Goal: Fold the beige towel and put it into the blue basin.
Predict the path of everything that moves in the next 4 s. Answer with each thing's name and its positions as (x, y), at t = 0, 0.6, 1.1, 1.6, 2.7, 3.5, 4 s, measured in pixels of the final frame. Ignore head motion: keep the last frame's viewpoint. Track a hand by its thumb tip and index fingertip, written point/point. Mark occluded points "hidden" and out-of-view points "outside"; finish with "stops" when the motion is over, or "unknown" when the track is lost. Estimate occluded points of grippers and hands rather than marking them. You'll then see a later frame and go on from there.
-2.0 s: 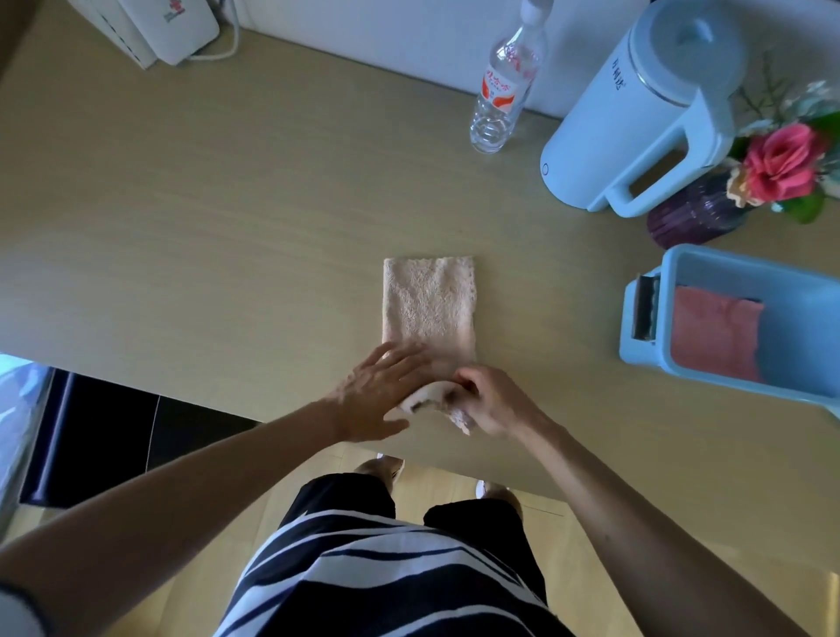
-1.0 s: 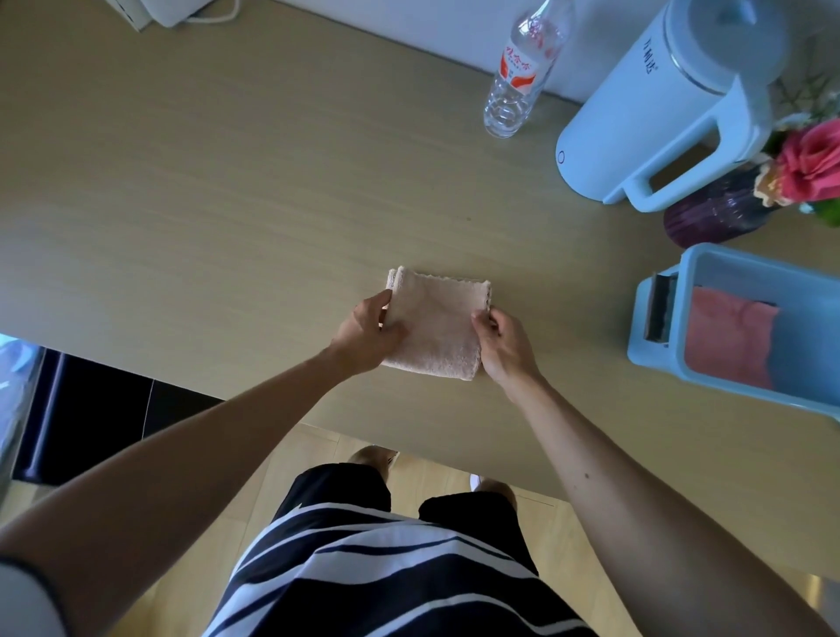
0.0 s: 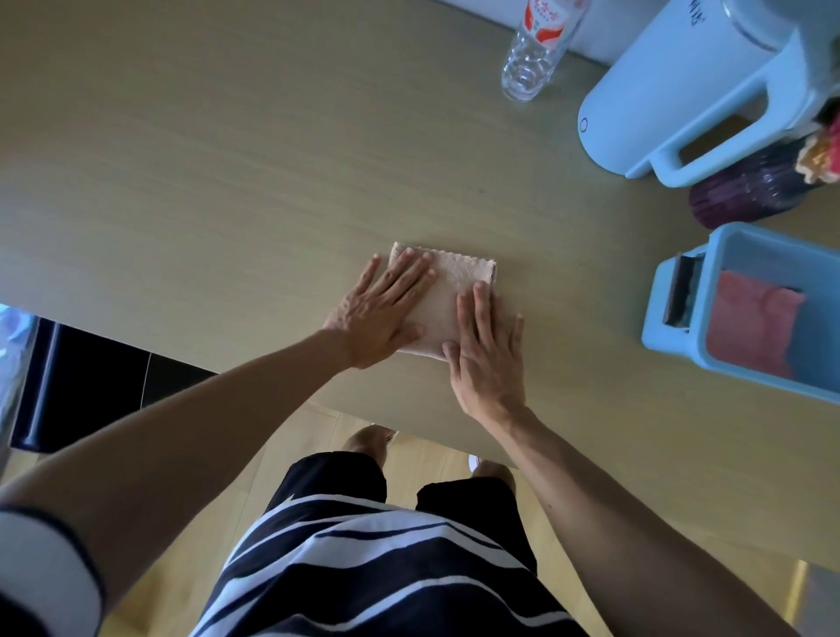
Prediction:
beige towel: (442, 299) (442, 311) (583, 319) outside (766, 326) (760, 320) (760, 320)
left hand: (425, 326)/(428, 271) (440, 302)/(431, 264) (583, 309)/(581, 277) outside (739, 339)/(763, 297) outside outside
right hand: (449, 341)/(470, 295) (481, 361)/(527, 321) (624, 350)/(664, 300) outside (809, 334)/(796, 313) outside outside

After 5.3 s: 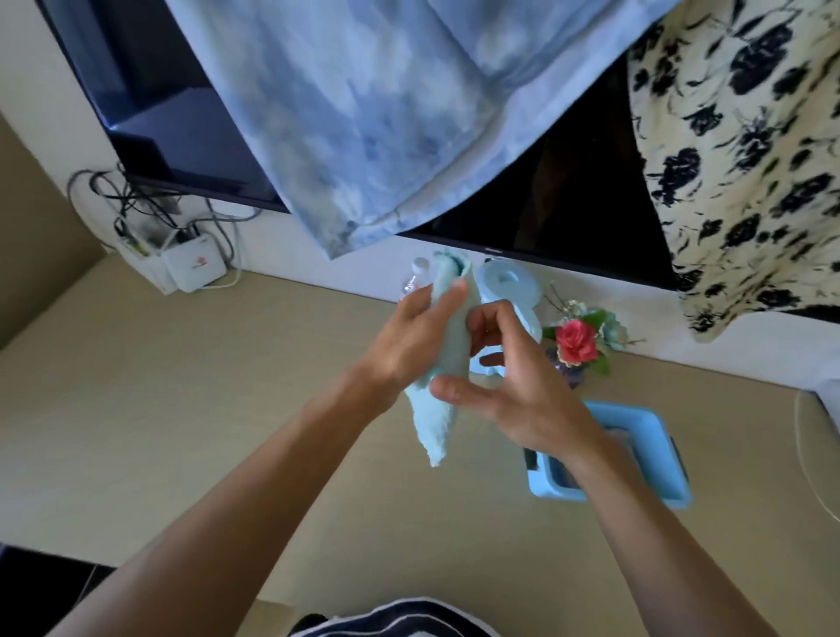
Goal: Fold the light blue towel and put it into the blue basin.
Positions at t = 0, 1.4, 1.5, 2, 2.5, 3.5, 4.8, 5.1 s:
light blue towel: (444, 357) (407, 355) (400, 367) (379, 486) (380, 477) (385, 473) (376, 471) (378, 477)
left hand: (465, 279)/(474, 328) (322, 325)/(323, 318) (312, 352)/(315, 343) (300, 509)/(306, 503) (337, 434)/(338, 430) (371, 492)/(367, 448) (360, 525)/(360, 504) (357, 490)/(336, 506)
right hand: (432, 389)/(461, 339) (490, 352)/(494, 344) (486, 387)/(486, 376) (437, 545)/(436, 544) (455, 472)/(455, 471) (409, 504)/(416, 467) (384, 510)/(393, 517) (381, 527)/(390, 485)

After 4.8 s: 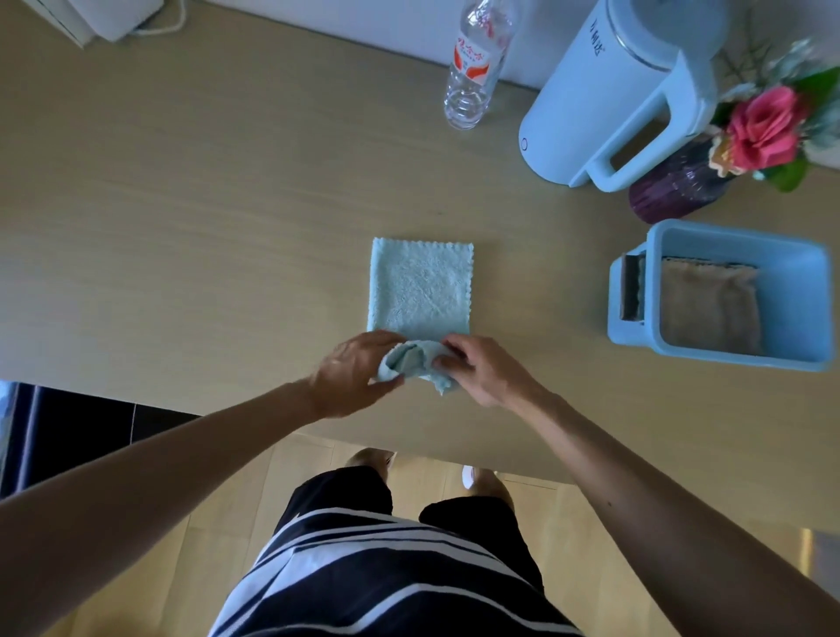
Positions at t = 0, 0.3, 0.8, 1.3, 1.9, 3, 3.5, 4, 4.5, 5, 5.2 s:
light blue towel: (420, 313) (424, 321) (424, 313) (423, 312) (424, 309) (428, 320) (521, 290) (809, 298) (779, 297) (724, 301) (717, 303)
left hand: (407, 376)/(404, 350) (400, 338)/(375, 354) (399, 300)/(391, 317) (381, 311)/(377, 264) (413, 336)/(409, 287) (428, 305)/(417, 275) (511, 286)/(510, 252) (800, 285)/(761, 225) (753, 316)/(748, 263) (706, 331)/(693, 275) (698, 335)/(686, 279)
right hand: (434, 360)/(446, 369) (436, 386)/(440, 332) (451, 318)/(453, 310) (469, 286)/(473, 301) (432, 326)/(439, 291) (463, 349)/(508, 307) (542, 322)/(612, 272) (838, 325)/outside (815, 317)/(807, 287) (782, 308)/(765, 277) (774, 311)/(752, 290)

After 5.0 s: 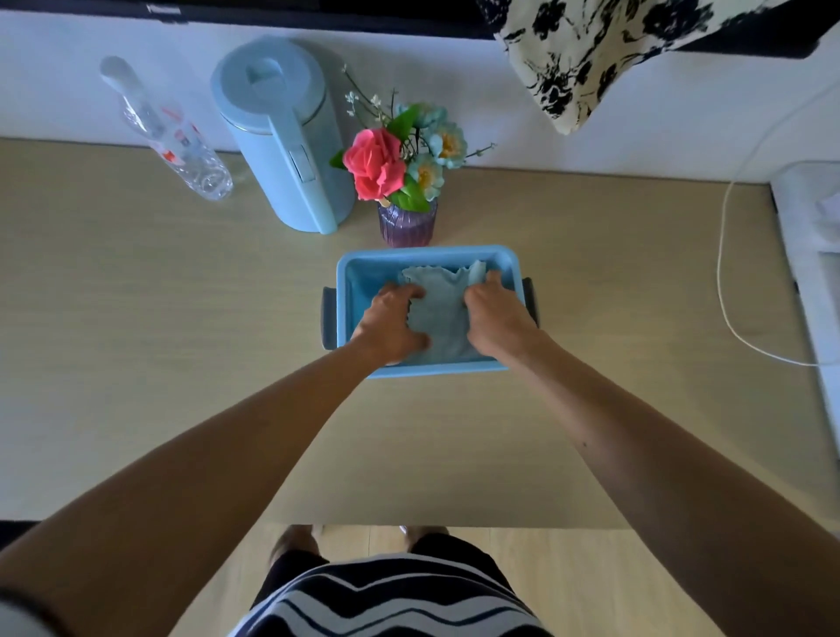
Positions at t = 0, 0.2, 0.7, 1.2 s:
right hand: (486, 312)/(479, 285) (485, 316)/(475, 299) (474, 321)/(461, 295) (476, 322)/(463, 294)

